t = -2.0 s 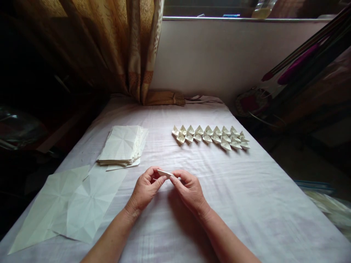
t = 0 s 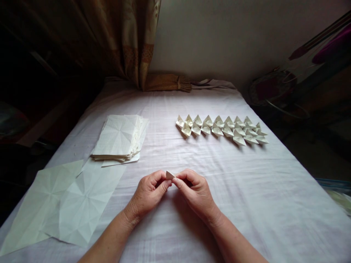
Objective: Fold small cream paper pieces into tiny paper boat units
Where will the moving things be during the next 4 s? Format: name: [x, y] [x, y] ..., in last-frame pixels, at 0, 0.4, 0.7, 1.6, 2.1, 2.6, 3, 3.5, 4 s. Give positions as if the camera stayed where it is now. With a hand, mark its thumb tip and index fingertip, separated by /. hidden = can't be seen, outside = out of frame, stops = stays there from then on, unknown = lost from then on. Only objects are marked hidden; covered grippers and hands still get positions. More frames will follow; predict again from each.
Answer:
left hand: [171, 181]/[171, 188] [174, 188]/[172, 197] [173, 188]/[171, 198] [173, 188]/[174, 195] [168, 181]/[167, 188] [172, 181]/[166, 187] stops
right hand: [175, 179]/[175, 186] [174, 181]/[175, 186] [176, 179]/[176, 185] [175, 180]/[178, 189] [178, 180]/[178, 188] [175, 183]/[178, 192] [173, 189]/[175, 198] [171, 188]/[172, 199] [175, 186]/[173, 197]

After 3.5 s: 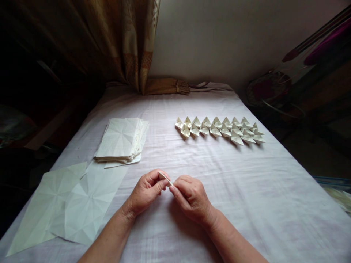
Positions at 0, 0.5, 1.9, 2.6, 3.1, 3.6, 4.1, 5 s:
small folded cream paper piece: [166, 178] [168, 177] [170, 174] [169, 173] [172, 176] [172, 175] [173, 175] [171, 180]
left hand: [171, 180]/[166, 186] [171, 180]/[168, 186] [171, 176]/[171, 170] [170, 178]/[170, 168] [167, 181]/[171, 168] [166, 182]/[170, 176] [171, 181]/[170, 180] [169, 183]/[167, 177]
right hand: [172, 187]/[173, 197] [175, 184]/[174, 195] [176, 179]/[172, 179] [176, 179]/[170, 175] [179, 178]/[173, 171] [182, 179]/[174, 175] [182, 179]/[174, 179] [176, 180]/[174, 182]

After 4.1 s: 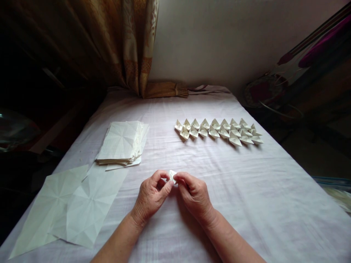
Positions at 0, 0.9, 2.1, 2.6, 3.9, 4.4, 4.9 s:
left hand: [171, 182]/[170, 181] [168, 184]/[167, 178] [171, 182]/[174, 181] [171, 184]/[175, 184] [173, 184]/[176, 186] [170, 178]/[171, 182] [170, 179]/[172, 190]
right hand: [182, 180]/[174, 180] [176, 182]/[174, 184] [179, 179]/[178, 183] [177, 180]/[176, 186] [178, 177]/[177, 183] [177, 176]/[175, 181] [179, 174]/[178, 186]

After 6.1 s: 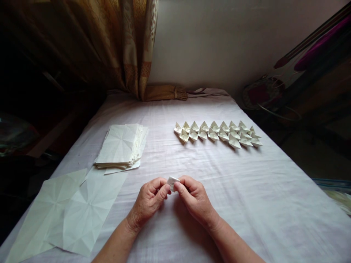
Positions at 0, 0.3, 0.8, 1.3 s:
left hand: [169, 185]/[169, 194] [166, 182]/[167, 186] [165, 183]/[167, 184] [168, 184]/[170, 184]
right hand: [176, 183]/[175, 194] [174, 184]/[174, 191] [175, 183]/[173, 186] [176, 182]/[174, 187]

